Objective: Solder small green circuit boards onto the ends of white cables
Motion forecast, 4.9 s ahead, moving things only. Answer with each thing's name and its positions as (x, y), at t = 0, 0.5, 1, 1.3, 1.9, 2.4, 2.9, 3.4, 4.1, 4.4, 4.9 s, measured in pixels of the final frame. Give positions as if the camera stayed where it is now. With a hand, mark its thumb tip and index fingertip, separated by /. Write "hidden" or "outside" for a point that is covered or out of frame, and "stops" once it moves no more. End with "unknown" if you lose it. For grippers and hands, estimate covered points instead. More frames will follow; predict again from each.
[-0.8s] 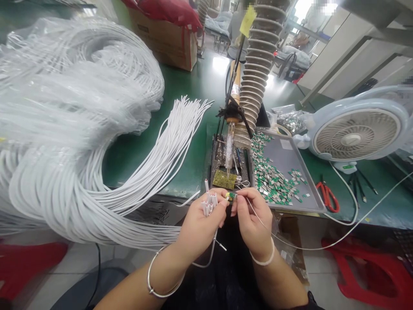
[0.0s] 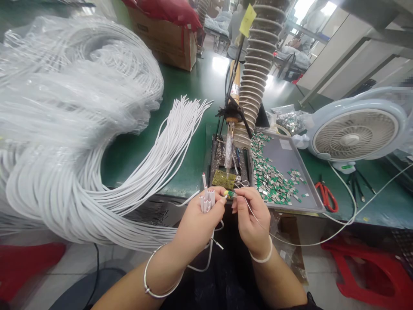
bunch of white cables: (207, 201) (206, 192) (205, 186) (206, 184) (205, 186) (205, 191) (203, 188) (202, 181) stops
thin solder wire: (275, 238) (276, 243) (272, 236) (271, 233) (271, 234) (273, 234) (273, 223) stops
small green circuit board: (231, 195) (229, 186) (230, 180) (231, 179) (230, 180) (230, 187) (228, 187) (230, 182) stops
left hand: (225, 197)/(225, 197) (225, 191)/(224, 195) (226, 184)/(225, 185) (226, 182)/(227, 183) (227, 184)/(226, 186) (226, 192)/(221, 199) (221, 187)/(221, 190) (222, 181)/(223, 185) (221, 179)/(221, 187) stops
right hand: (240, 198)/(233, 193) (241, 204)/(236, 195) (236, 196)/(231, 188) (235, 195)/(230, 186) (235, 196)/(230, 187) (241, 195)/(234, 185) (233, 192)/(229, 190) (232, 187)/(228, 184) stops

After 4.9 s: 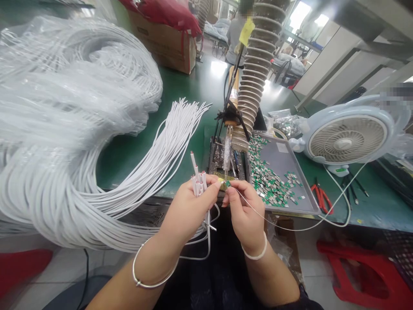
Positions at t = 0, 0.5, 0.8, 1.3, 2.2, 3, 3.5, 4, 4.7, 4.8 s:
bunch of white cables: (199, 184) (201, 184) (200, 185) (198, 189) (202, 183) (199, 188) (204, 192) (206, 188) (203, 182) (203, 182)
thin solder wire: (270, 222) (271, 222) (270, 223) (269, 234) (272, 216) (270, 219) (270, 238) (273, 221) stops
left hand: (220, 181)/(219, 192) (220, 181)/(220, 190) (220, 182)/(219, 193) (219, 187)/(218, 194) (221, 181)/(220, 191) (220, 188)/(217, 197) (223, 196)/(221, 204) (224, 190)/(221, 196) (223, 184)/(220, 192) (223, 184)/(220, 193)
right hand: (231, 189)/(227, 187) (231, 189)/(228, 186) (231, 189)/(227, 187) (231, 195)/(226, 197) (229, 187)/(228, 187) (229, 190)/(226, 192) (235, 196)/(230, 184) (238, 197)/(230, 193) (235, 191)/(226, 188) (234, 191)/(226, 188)

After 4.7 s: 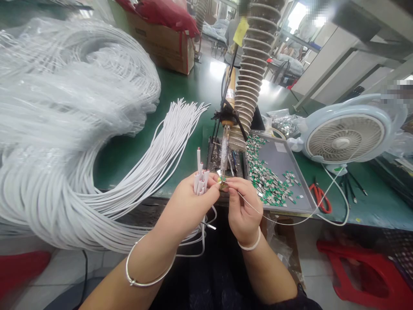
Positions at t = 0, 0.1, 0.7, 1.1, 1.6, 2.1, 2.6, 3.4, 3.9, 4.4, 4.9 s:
bunch of white cables: (201, 182) (200, 182) (200, 185) (204, 204) (198, 204) (195, 199) (199, 200) (203, 202) (202, 197) (203, 192) (203, 188)
thin solder wire: (268, 220) (268, 220) (268, 221) (270, 225) (309, 232) (308, 212) (290, 237) (271, 240) (273, 254) (269, 238) (267, 237)
small green circuit board: (222, 181) (222, 181) (221, 181) (224, 201) hidden hidden hidden hidden hidden hidden hidden
small green circuit board: hidden hidden hidden hidden hidden (265, 179) (248, 191) (226, 194) (225, 191) (225, 185) (226, 181)
left hand: (220, 184)/(218, 192) (220, 184)/(218, 193) (219, 186)/(216, 193) (223, 200)/(221, 213) (216, 202)/(215, 204) (213, 196)/(211, 200) (219, 196)/(218, 198) (222, 198)/(218, 206) (220, 194)/(218, 200) (219, 189)/(219, 190) (220, 184)/(219, 185)
right hand: (232, 190)/(224, 188) (232, 191)/(223, 188) (232, 193)/(223, 190) (232, 200)/(222, 196) (271, 188)/(262, 182) (266, 183)/(261, 178) (251, 193)/(247, 195) (231, 201)/(229, 198) (240, 206)/(237, 189) (235, 203)/(229, 196) (232, 197)/(226, 189)

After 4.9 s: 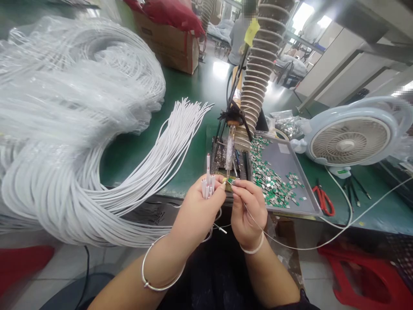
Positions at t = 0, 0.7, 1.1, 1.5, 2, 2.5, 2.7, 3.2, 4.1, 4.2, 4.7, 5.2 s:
bunch of white cables: (208, 187) (207, 187) (205, 193) (207, 195) (207, 188) (206, 184) (206, 183) (205, 185) (192, 199) (192, 199) (191, 200) (193, 206)
thin solder wire: (272, 238) (271, 238) (273, 237) (270, 242) (273, 227) (273, 226) (273, 225) (272, 224) (267, 255) (264, 259) (267, 273) (272, 268)
small green circuit board: (230, 181) (230, 181) (230, 189) (228, 190) (228, 183) (226, 179) (226, 178) (225, 177) hidden hidden hidden hidden
left hand: (224, 184)/(223, 184) (224, 184)/(224, 184) (226, 190)/(222, 197) (227, 196)/(223, 203) (226, 188)/(222, 195) (226, 184)/(222, 190) (225, 184)/(221, 189) (223, 185)/(220, 191) (208, 191)/(213, 199) (210, 190)/(213, 200) (208, 190)/(213, 202) (217, 212)/(210, 221)
right hand: (236, 197)/(231, 189) (236, 197)/(230, 189) (241, 199)/(235, 189) (236, 201)/(229, 192) (239, 197)/(232, 191) (239, 194)/(231, 187) (238, 194)/(230, 188) (236, 194)/(229, 188) (216, 222)/(212, 221) (201, 233)/(207, 228) (219, 225)/(216, 233) (224, 227)/(217, 225)

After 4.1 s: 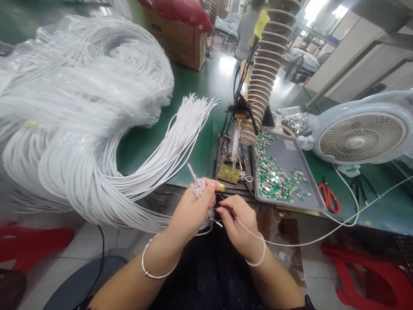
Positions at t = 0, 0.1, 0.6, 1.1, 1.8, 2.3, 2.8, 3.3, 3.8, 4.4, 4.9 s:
bunch of white cables: (199, 188) (199, 188) (198, 189) (200, 194) (206, 191) (208, 189) (211, 190) (213, 188) (212, 191) (211, 187) (211, 181)
thin solder wire: (268, 242) (266, 246) (268, 259) (273, 254) (316, 211) (308, 221) (283, 234) (278, 231) (277, 232) (276, 233) (276, 226)
small green circuit board: hidden hidden hidden hidden hidden (266, 176) (240, 185) (236, 183) (236, 186) (236, 184) (234, 178)
left hand: (214, 181)/(218, 189) (215, 181)/(218, 190) (214, 180)/(218, 192) (223, 199)/(215, 208) (223, 189)/(223, 194) (226, 186)/(224, 192) (228, 185)/(226, 192) (231, 186)/(227, 196) (230, 189)/(226, 196) (230, 186)/(226, 193) (230, 180)/(228, 181)
right hand: (221, 210)/(217, 209) (206, 220)/(212, 216) (224, 214)/(220, 221) (228, 216)/(222, 214) (269, 178)/(265, 179) (271, 176)/(265, 175) (248, 190)/(242, 184) (243, 188)/(239, 184) (242, 190)/(238, 186) (245, 193)/(239, 183) (244, 197)/(239, 187)

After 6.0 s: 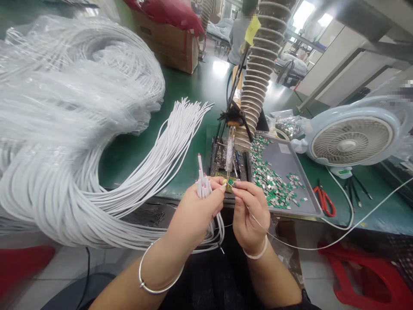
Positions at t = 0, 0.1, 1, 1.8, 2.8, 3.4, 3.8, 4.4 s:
bunch of white cables: (203, 187) (203, 187) (204, 196) (206, 193) (205, 185) (203, 189) stops
thin solder wire: (274, 238) (274, 238) (276, 234) (276, 235) (276, 228) stops
small green circuit board: (230, 182) (230, 182) (233, 193) (228, 186) (227, 179) (225, 181) (228, 188) (229, 190)
left hand: (225, 186)/(217, 199) (225, 186)/(219, 197) (227, 195)/(223, 199) (226, 193)/(222, 201) (225, 184)/(221, 191) (224, 187)/(220, 193) (226, 193)/(225, 198) (224, 190)/(222, 200)
right hand: (237, 200)/(232, 190) (238, 200)/(232, 190) (241, 198)/(234, 193) (242, 201)/(237, 190) (239, 198)/(233, 190) (239, 200)/(230, 193) (244, 201)/(239, 193) (241, 202)/(235, 198)

